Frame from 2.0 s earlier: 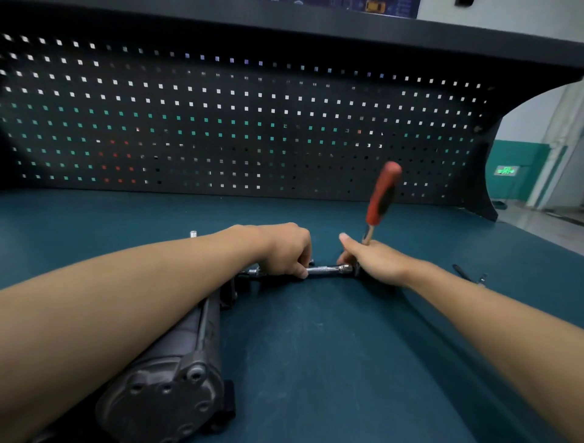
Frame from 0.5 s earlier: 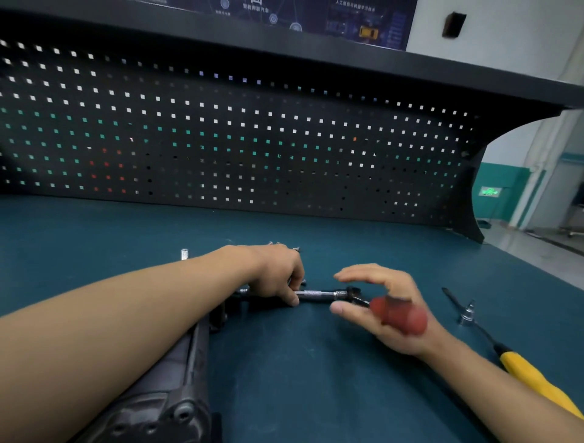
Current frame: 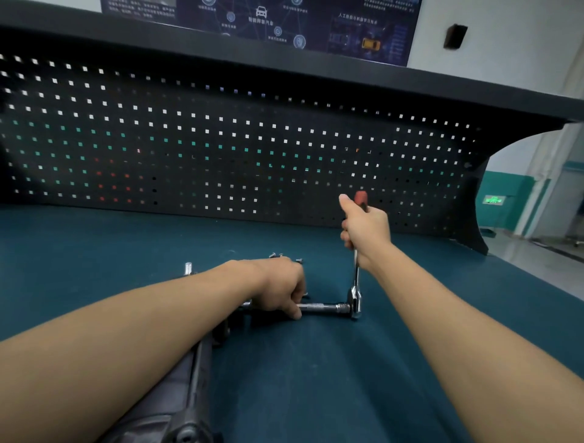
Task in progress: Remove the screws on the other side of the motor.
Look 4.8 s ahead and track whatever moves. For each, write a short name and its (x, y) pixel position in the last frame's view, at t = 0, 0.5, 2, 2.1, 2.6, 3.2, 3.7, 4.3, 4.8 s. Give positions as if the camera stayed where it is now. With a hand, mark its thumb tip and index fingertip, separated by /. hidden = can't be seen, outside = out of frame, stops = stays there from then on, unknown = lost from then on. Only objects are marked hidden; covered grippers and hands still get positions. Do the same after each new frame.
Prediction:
red-handled ratchet wrench with extension bar: (356, 279) (357, 280) (349, 273) (349, 273) (362, 289) (366, 313) (355, 275) (351, 277) (361, 302)
right hand: (341, 196)/(351, 213) (341, 201)/(353, 215) (324, 216)/(329, 216) (326, 216)/(330, 216) (352, 232)/(370, 245) (355, 332)/(382, 342) (333, 217)/(340, 220) (325, 216)/(332, 218) (351, 279)/(376, 301)

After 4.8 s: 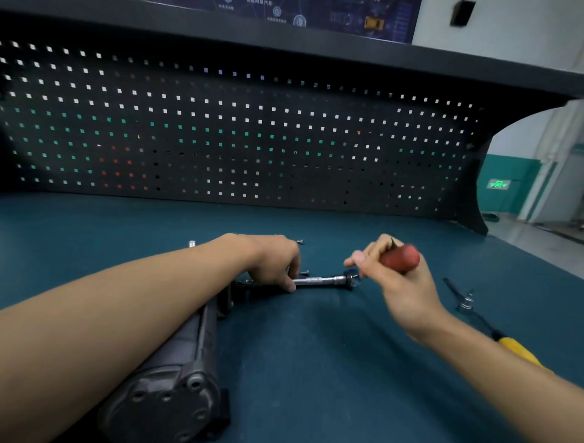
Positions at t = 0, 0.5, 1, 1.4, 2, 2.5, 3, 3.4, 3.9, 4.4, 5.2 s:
red-handled ratchet wrench with extension bar: (358, 274) (359, 268) (347, 252) (352, 255) (360, 281) (374, 282) (376, 280) (392, 286) (373, 275) (375, 274) (389, 279)
gray cylindrical motor assembly: (172, 364) (172, 364) (172, 364) (172, 364) (172, 364) (172, 364) (172, 364) (172, 364) (172, 364) (172, 364) (160, 345)
left hand: (296, 288)/(292, 280) (293, 286)/(284, 280) (294, 285)/(287, 276) (293, 289)/(288, 278) (240, 283)/(242, 276) (238, 279)/(244, 275) (257, 275)/(253, 267) (275, 274)/(267, 277) (272, 280)/(261, 286) (272, 267)/(262, 284) (245, 295)/(241, 258)
right hand: (349, 253)/(372, 273) (342, 236)/(355, 256) (322, 189)/(327, 196) (337, 183)/(350, 195) (367, 248)/(382, 277) (381, 240)/(394, 271) (385, 238)/(398, 269) (409, 214)/(428, 250) (379, 199)/(400, 231) (385, 197)/(404, 228) (409, 205)/(425, 232)

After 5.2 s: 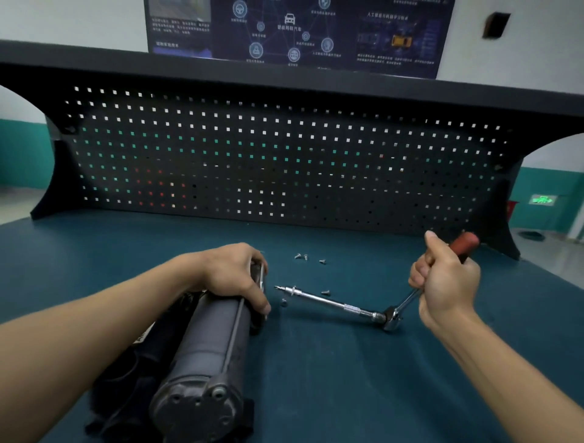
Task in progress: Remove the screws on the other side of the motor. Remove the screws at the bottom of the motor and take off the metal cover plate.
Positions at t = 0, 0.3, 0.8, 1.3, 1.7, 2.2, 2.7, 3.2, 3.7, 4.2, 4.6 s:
red-handled ratchet wrench with extension bar: (404, 304) (405, 302) (379, 288) (384, 286) (392, 290) (392, 290) (415, 312) (404, 283) (431, 278) (408, 280) (401, 284)
gray cylindrical motor assembly: (203, 352) (190, 342) (130, 309) (192, 336) (198, 342) (280, 345) (245, 368) (223, 362) (231, 379) stops
left hand: (271, 312)/(268, 278) (269, 293)/(273, 253) (179, 237)/(187, 213) (215, 255)/(225, 231) (221, 252)/(230, 229) (328, 267)/(325, 234) (316, 328)/(305, 290) (303, 309)/(286, 283) (339, 299)/(328, 310) (338, 329)/(337, 335) (335, 332)/(337, 336)
right hand: (424, 234)/(440, 261) (445, 237)/(438, 269) (413, 254)/(393, 276) (423, 260)/(412, 270) (436, 262)/(420, 277) (424, 257)/(411, 281) (418, 258)/(436, 284) (387, 265)/(399, 300) (410, 261)/(426, 290) (387, 268)/(403, 289) (381, 280)/(397, 292)

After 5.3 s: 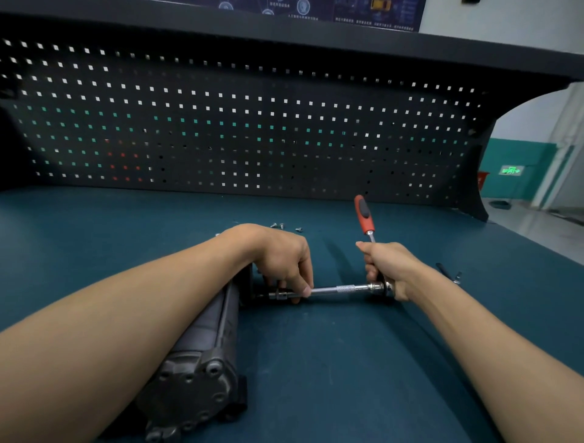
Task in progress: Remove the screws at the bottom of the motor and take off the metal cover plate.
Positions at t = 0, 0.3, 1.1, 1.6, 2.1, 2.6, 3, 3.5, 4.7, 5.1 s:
red-handled ratchet wrench with extension bar: (374, 248) (372, 265) (397, 251) (375, 263) (369, 255) (392, 252) (396, 267) (370, 240) (393, 263) (368, 263)
left hand: (307, 294)/(307, 297) (307, 294)/(308, 298) (307, 297)/(300, 294) (306, 302)/(298, 294) (303, 300)/(295, 291) (301, 301)/(293, 286) (302, 300)/(299, 291) (301, 298)/(297, 289) (299, 300)/(300, 290) (298, 300)/(294, 284)
right hand: (355, 246)/(367, 253) (355, 264)/(362, 264) (367, 225)/(394, 267) (349, 251)/(359, 259) (345, 268)/(358, 266) (362, 296)/(361, 282) (363, 295)/(354, 285) (361, 244)/(352, 267) (364, 283)/(349, 263) (362, 259)/(353, 273)

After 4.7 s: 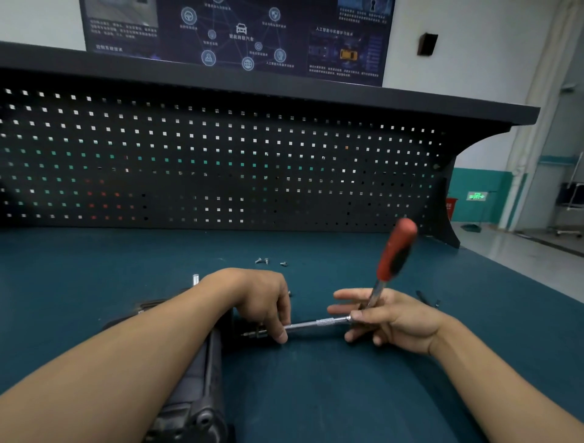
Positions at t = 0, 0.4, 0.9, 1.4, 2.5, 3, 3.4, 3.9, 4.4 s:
red-handled ratchet wrench with extension bar: (375, 295) (352, 296) (376, 307) (374, 306) (353, 287) (361, 282) (377, 303) (362, 279) (351, 289)
right hand: (350, 316)/(334, 296) (346, 293)/(338, 307) (357, 338)/(362, 326) (357, 335)/(348, 318) (346, 302)/(338, 304) (350, 318)/(345, 300) (353, 329)/(365, 319) (348, 290)/(343, 301) (354, 288)/(347, 300)

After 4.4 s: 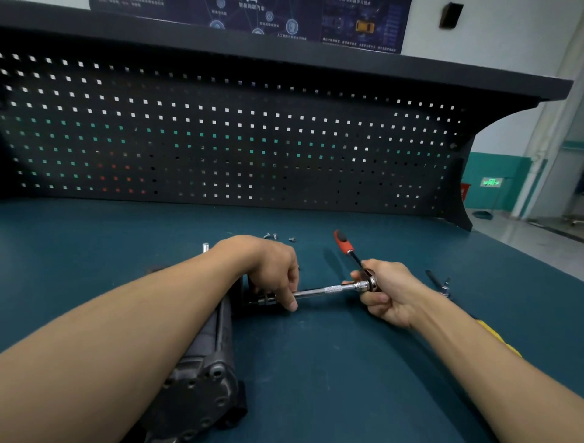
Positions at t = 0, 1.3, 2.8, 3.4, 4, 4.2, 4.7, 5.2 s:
red-handled ratchet wrench with extension bar: (360, 264) (383, 261) (388, 277) (366, 257) (364, 257) (378, 262) (384, 279) (366, 252)
right hand: (363, 264)/(355, 275) (352, 280)/(355, 278) (364, 305)/(345, 289) (357, 266)/(342, 276) (357, 274)/(347, 266) (363, 290)/(357, 274) (369, 303)/(350, 279) (360, 265)/(347, 278)

